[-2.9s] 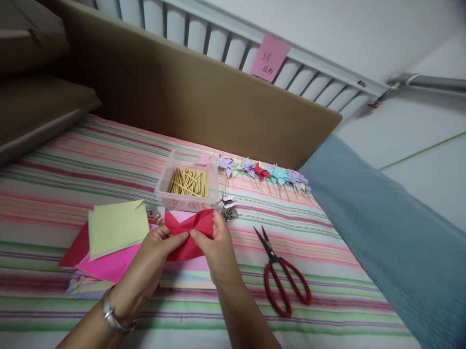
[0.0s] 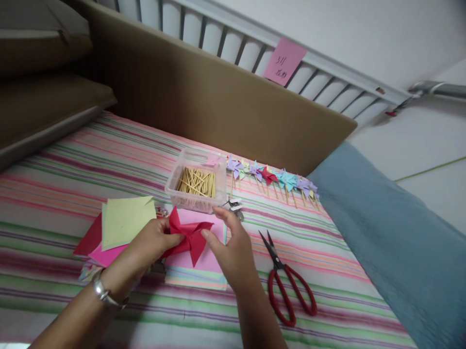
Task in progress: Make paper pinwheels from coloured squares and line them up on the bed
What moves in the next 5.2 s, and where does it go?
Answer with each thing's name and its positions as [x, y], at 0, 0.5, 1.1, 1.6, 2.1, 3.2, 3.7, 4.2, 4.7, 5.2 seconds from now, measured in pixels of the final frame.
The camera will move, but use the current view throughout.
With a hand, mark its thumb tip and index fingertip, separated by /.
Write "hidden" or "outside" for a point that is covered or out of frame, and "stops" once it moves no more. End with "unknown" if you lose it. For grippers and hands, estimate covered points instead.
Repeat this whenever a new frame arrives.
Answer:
red paper pinwheel: [189, 237] [190, 246] [201, 232] [194, 232] [174, 221] [173, 221] [185, 229] [186, 230] [187, 232] [189, 232]
left hand: [192, 238]/[191, 235] [188, 253]/[194, 255] [202, 232]/[199, 219] [199, 230]/[197, 231] [176, 217]/[177, 217] [177, 217]/[179, 215] [190, 228]/[188, 230] [193, 232]/[192, 230] [194, 230]/[193, 229] [196, 231]/[192, 234]
right hand: [204, 232]/[208, 212] [199, 252]/[187, 224] [206, 230]/[213, 207] [198, 230]/[205, 210] [194, 237]/[187, 221] [190, 240]/[180, 234] [191, 235]/[189, 236] [193, 235]/[192, 236] [195, 236]/[194, 236] [192, 235]/[196, 238]

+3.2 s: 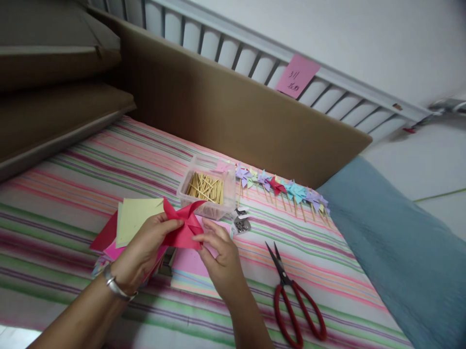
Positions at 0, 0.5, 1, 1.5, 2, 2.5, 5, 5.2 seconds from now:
red paper pinwheel: [185, 224] [195, 233] [196, 234] [197, 237] [200, 236] [177, 210] hidden [185, 220]
small metal pin: hidden hidden hidden hidden hidden hidden [213, 241] [219, 230]
left hand: [189, 221]/[190, 219] [201, 233]/[198, 235] [203, 237]/[202, 235] [205, 235]/[203, 234] [206, 236]/[202, 239] [181, 214]/[181, 212] unknown
right hand: [200, 245]/[191, 238] [201, 240]/[199, 240] [202, 240]/[201, 241] [204, 241]/[203, 242] [202, 240]/[206, 244] [228, 239]/[223, 238] [220, 243]/[213, 245] [225, 234]/[220, 236]

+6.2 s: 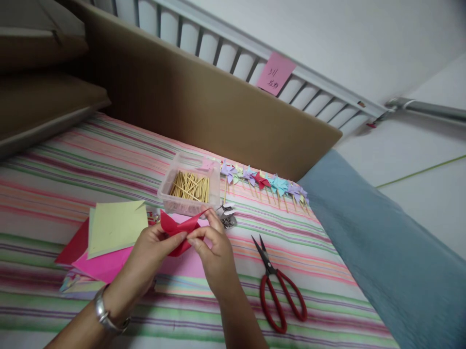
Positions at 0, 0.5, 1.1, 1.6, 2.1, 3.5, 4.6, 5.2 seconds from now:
red paper pinwheel: [183, 233] [183, 234] [184, 236] [183, 238] [185, 238] [165, 222] [109, 209] [172, 239]
left hand: [190, 232]/[190, 227] [189, 235]/[189, 234] [190, 237]/[190, 235] [191, 236]/[189, 235] [192, 238]/[187, 239] [170, 220]/[170, 218] [118, 204]/[125, 199] [177, 238]/[177, 241]
right hand: [192, 238]/[187, 239] [190, 241]/[189, 241] [190, 241]/[192, 241] [190, 241]/[192, 242] [191, 241]/[194, 241] [197, 239]/[193, 235] [193, 178]/[197, 177] [196, 224]/[194, 231]

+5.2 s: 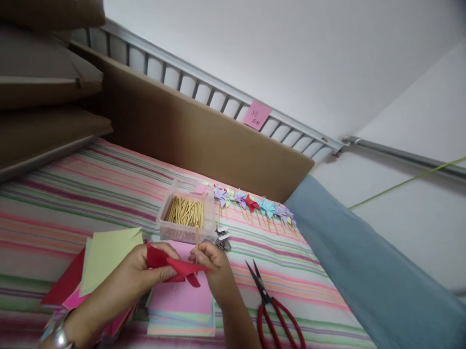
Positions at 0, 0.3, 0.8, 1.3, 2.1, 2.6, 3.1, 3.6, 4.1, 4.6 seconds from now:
red paper pinwheel: [177, 267] [190, 266] [190, 268] [188, 268] [186, 268] stops
wooden stick: [197, 242] [203, 245] [203, 251] [199, 254] [198, 257] stops
left hand: [182, 265]/[181, 269] [194, 260]/[195, 265] [189, 262]/[194, 264] [180, 259]/[192, 258] [177, 259]/[189, 258] [176, 257]/[189, 258] [177, 257]/[187, 257] [177, 258]/[186, 259] [177, 262]/[186, 260] [176, 260]/[182, 260]
right hand: [196, 251]/[193, 258] [205, 251]/[199, 248] [207, 253]/[203, 258] [203, 256]/[199, 263] [199, 257]/[197, 261] [200, 257]/[197, 261] [200, 259]/[197, 262] stops

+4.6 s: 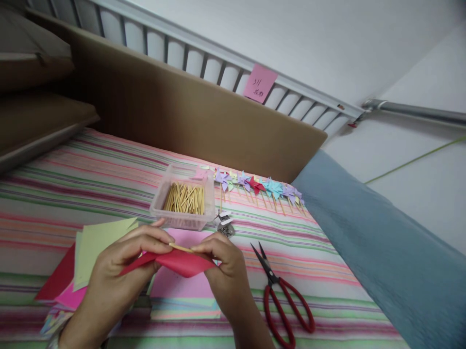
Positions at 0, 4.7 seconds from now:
red paper pinwheel: [173, 262] [233, 181]
right hand: [195, 252]/[188, 254] [228, 226]/[225, 225]

